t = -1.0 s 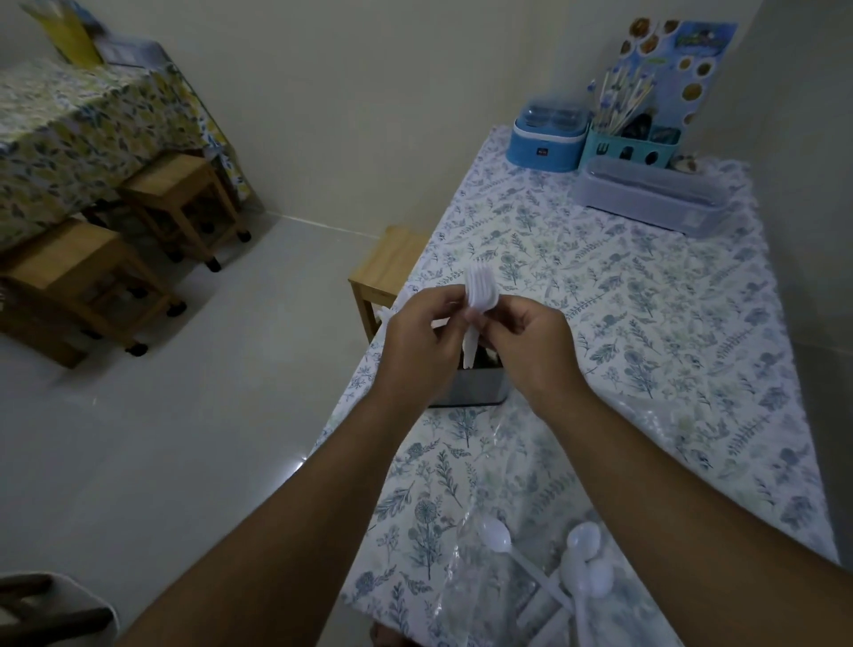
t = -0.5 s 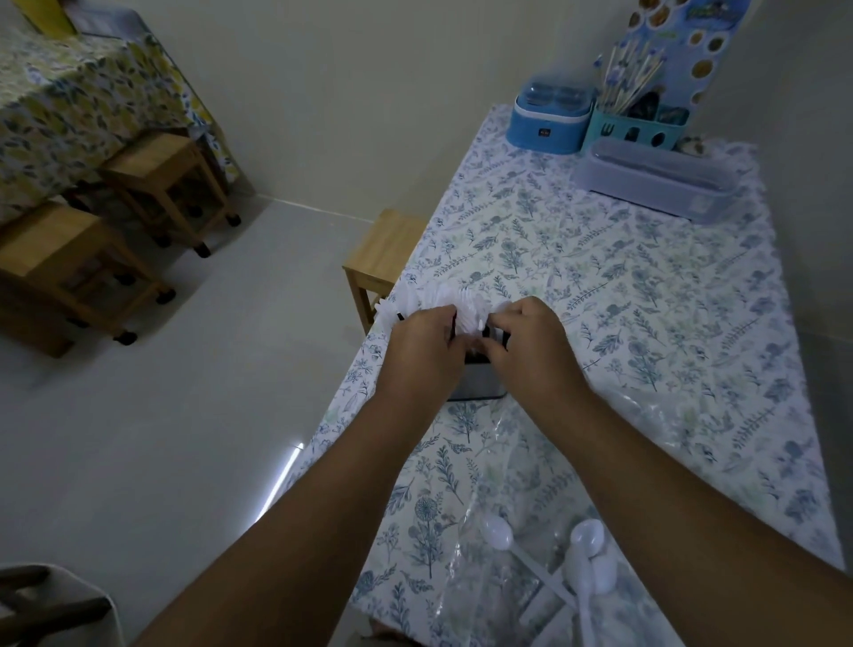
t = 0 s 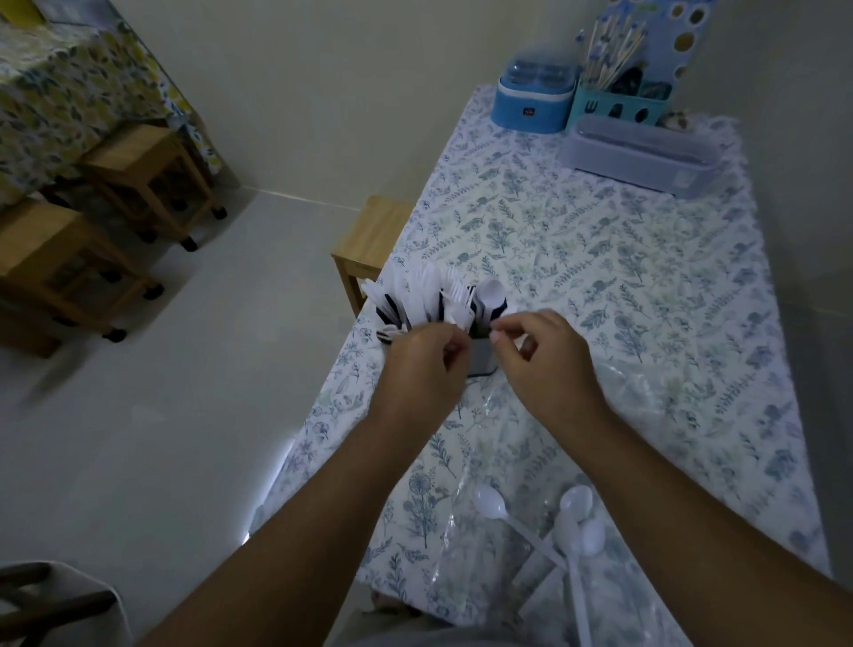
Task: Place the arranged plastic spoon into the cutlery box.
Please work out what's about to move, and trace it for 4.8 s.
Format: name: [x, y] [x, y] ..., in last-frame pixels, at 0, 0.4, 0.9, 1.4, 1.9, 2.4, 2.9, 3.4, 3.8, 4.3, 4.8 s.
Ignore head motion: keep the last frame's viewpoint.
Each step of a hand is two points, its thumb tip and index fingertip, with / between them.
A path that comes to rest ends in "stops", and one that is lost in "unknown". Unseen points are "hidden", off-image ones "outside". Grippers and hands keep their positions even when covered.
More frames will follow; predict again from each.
white plastic spoon: [553, 531] [553, 531] [694, 546] [662, 582] [623, 559] [673, 558] [754, 601] [733, 613] [643, 551] [519, 359] [491, 295]
white plastic spoon: [516, 526] [550, 521] [586, 517] [581, 505] hidden hidden hidden hidden hidden hidden hidden
white plastic spoon: [562, 568] [562, 568] [562, 568] [577, 532] [586, 512] [586, 516] hidden hidden hidden hidden hidden
white plastic spoon: [574, 576] [574, 576] [574, 576] [574, 576] [574, 576] [574, 576] [574, 576] outside [684, 571] [532, 365] [496, 295]
left hand: [467, 358]/[473, 357] [502, 492]/[500, 492] [578, 522]/[568, 514] [578, 521]/[562, 511] [571, 506]/[580, 519] [579, 522]/[576, 505] [665, 566]/[659, 553] [690, 562]/[686, 559] [622, 481]/[625, 484] [517, 349]/[529, 338] [486, 285]/[488, 259]
right hand: [500, 344]/[498, 339] [540, 504]/[533, 485] [672, 500]/[662, 484] [626, 544]/[612, 532] [597, 508]/[582, 502] [657, 512]/[642, 503] [736, 559]/[722, 559] [718, 586]/[689, 576] [651, 486]/[602, 491] [526, 351]/[523, 320] [512, 290]/[515, 261]

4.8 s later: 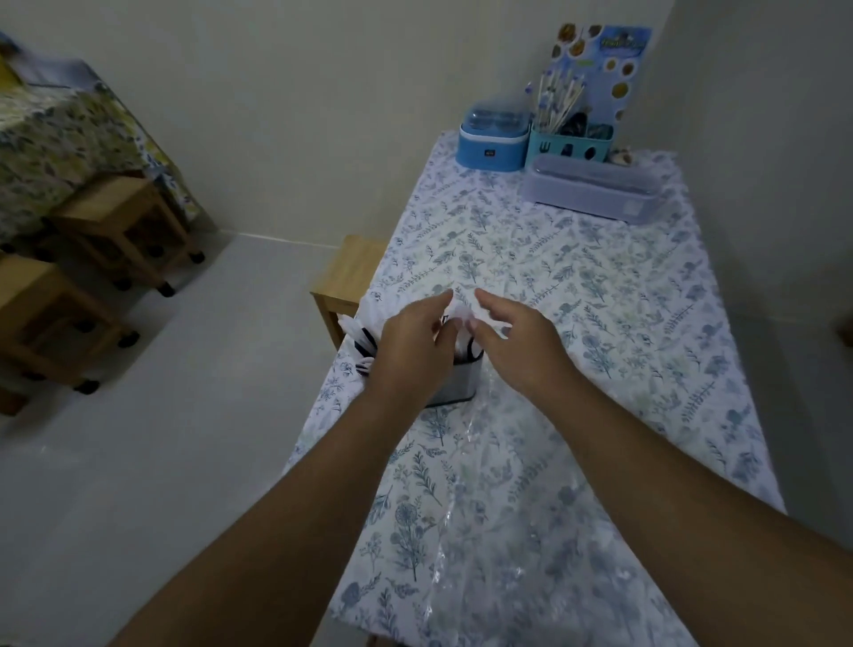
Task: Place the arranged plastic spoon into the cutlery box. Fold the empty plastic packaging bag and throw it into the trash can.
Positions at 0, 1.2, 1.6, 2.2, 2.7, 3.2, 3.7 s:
white plastic spoon: [461, 324] [460, 348] [460, 348] [460, 348] [460, 348] hidden hidden
clear plastic packaging bag: [546, 514] [558, 542] [557, 541] [555, 615] [560, 567] outside outside
left hand: [454, 316]/[455, 291] [491, 473]/[479, 456] [462, 443]/[476, 474] [475, 501]/[482, 502] [502, 488]/[489, 449] outside outside
right hand: [479, 318]/[480, 292] [641, 515]/[654, 496] [666, 498]/[639, 505] [628, 573]/[629, 544] [656, 589]/[657, 550] outside outside

